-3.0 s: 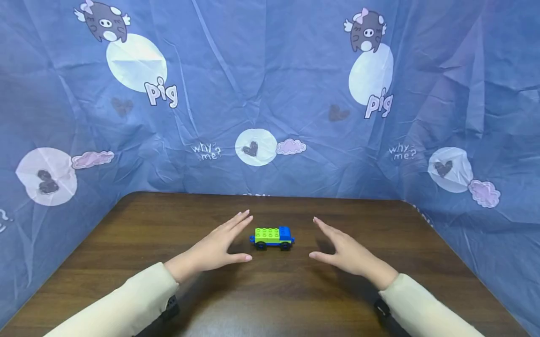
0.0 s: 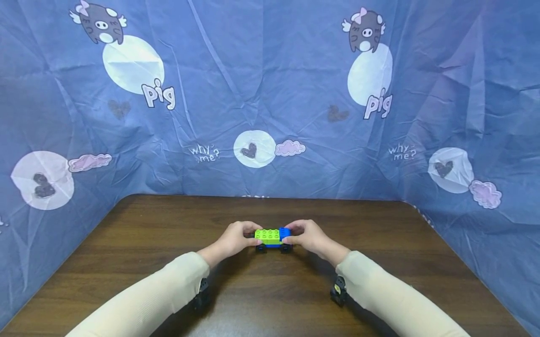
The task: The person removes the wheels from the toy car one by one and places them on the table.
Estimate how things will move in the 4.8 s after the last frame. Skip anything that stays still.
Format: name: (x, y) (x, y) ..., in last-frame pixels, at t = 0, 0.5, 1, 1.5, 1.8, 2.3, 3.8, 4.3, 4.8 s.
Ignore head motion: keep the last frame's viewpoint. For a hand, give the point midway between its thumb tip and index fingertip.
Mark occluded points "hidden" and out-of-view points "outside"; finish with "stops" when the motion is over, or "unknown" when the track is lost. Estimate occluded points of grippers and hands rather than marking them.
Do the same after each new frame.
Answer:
green and blue toy car: (273, 237) (273, 231) (273, 228) (263, 227) (260, 225) (259, 222) (256, 221) stops
black toy wheel: (286, 248) (287, 241) (288, 237) (278, 236) (276, 232) (275, 222) (270, 216) stops
black toy wheel: (261, 248) (261, 242) (262, 240) (250, 242) (248, 240) stops
left hand: (260, 232) (261, 226) (260, 224) (263, 223) (263, 222) (262, 218) (258, 218) stops
right hand: (281, 232) (282, 225) (281, 221) (271, 218) (268, 214) (266, 205) (267, 219) (264, 221) (262, 221)

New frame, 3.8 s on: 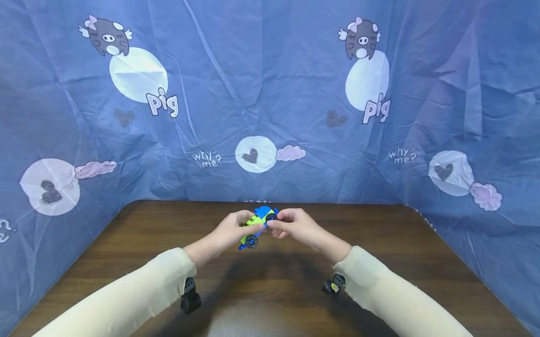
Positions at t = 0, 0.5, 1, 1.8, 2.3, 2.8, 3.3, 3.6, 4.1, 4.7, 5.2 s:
green and blue toy car: (257, 225) (258, 224) (255, 224) (255, 221) (253, 218) (252, 219) (249, 225) (248, 225) (251, 228) (252, 236) (254, 237)
black toy wheel: (271, 219) (270, 219) (268, 219) (268, 216) (268, 212) (270, 208) (277, 207) (279, 205) (282, 198) (285, 201) (286, 203)
black toy wheel: (251, 242) (250, 242) (248, 242) (249, 239) (250, 236) (248, 238) (246, 242) (245, 242) (248, 245) (249, 252) (250, 254)
right hand: (268, 222) (265, 224) (263, 224) (262, 221) (266, 210) (270, 204) (275, 202) (279, 200) (281, 195) (284, 198) (285, 200)

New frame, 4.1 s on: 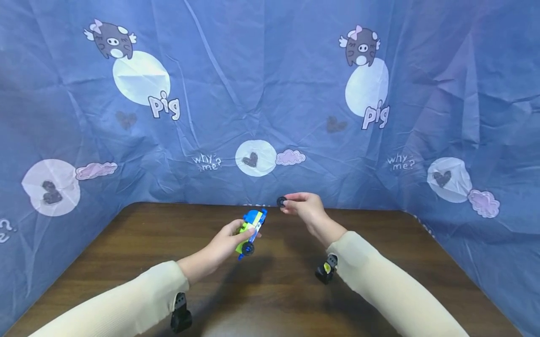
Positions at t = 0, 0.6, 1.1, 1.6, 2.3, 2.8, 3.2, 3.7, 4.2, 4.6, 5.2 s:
green and blue toy car: (251, 231) (251, 239) (253, 240) (250, 242) (250, 244) (256, 243) (257, 245) (257, 246) (257, 244) (257, 239) (259, 227)
black toy wheel: (281, 201) (284, 204) (285, 207) (281, 215) (283, 228) stops
black toy wheel: (247, 248) (247, 255) (248, 257) (246, 258) (246, 260) (252, 259) (252, 262) (253, 263) (255, 261) (256, 254) (257, 243)
left hand: (252, 226) (253, 232) (254, 234) (251, 235) (251, 235) (256, 235) (257, 236) (258, 238) (259, 236) (256, 230) (261, 222)
right hand: (281, 199) (284, 202) (284, 204) (281, 212) (284, 223) (286, 227) (287, 226) (289, 225) (293, 224) (292, 223) (280, 226)

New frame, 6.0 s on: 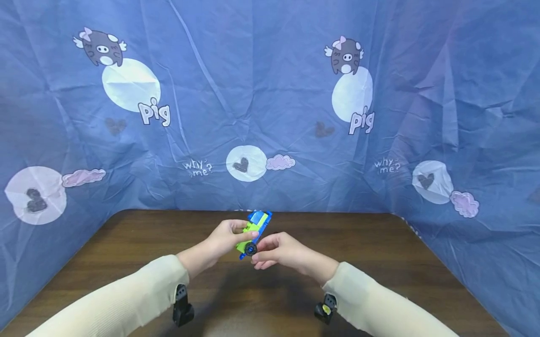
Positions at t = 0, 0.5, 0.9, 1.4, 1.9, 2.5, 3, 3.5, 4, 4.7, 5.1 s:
black toy wheel: (251, 249) (249, 249) (249, 249) (248, 249) (249, 247) (250, 246) (249, 247) (249, 246) (257, 240) (269, 233) (272, 229)
right hand: (251, 252) (247, 252) (246, 253) (243, 253) (245, 252) (247, 251) (246, 251) (249, 243) (257, 235) (268, 229) (272, 225)

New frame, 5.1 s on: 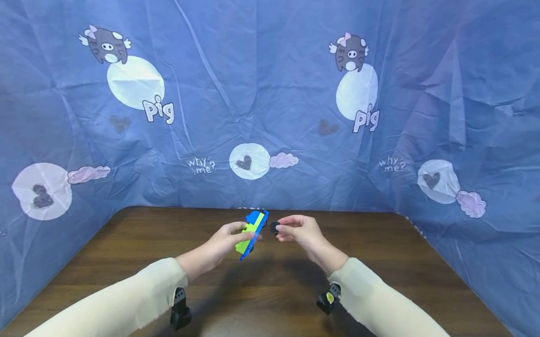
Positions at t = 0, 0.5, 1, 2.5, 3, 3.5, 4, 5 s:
green and blue toy car: (251, 232) (251, 233) (253, 236) (253, 241) (254, 243) (253, 235) (256, 232) (260, 228)
black toy wheel: (275, 227) (281, 221) (289, 221) (293, 233) (292, 233) (293, 235) (293, 235) hidden
right hand: (275, 223) (281, 217) (287, 217) (295, 228) (295, 227) (292, 219) (280, 214) (267, 218)

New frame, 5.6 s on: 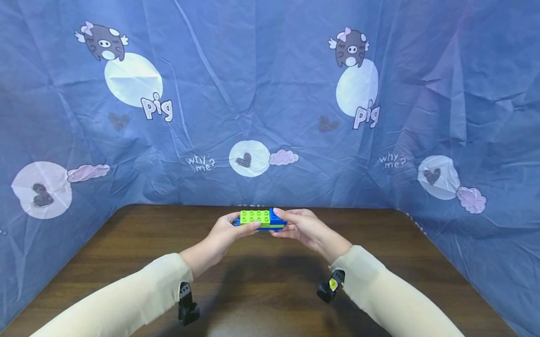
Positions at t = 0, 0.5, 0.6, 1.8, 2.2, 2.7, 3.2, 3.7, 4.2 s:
green and blue toy car: (261, 220) (261, 222) (261, 222) (258, 225) (254, 224) (255, 226) (257, 227) (255, 227) (251, 235)
right hand: (272, 212) (273, 214) (273, 215) (266, 228) (260, 229) (262, 227) (260, 229) (255, 231) (253, 236)

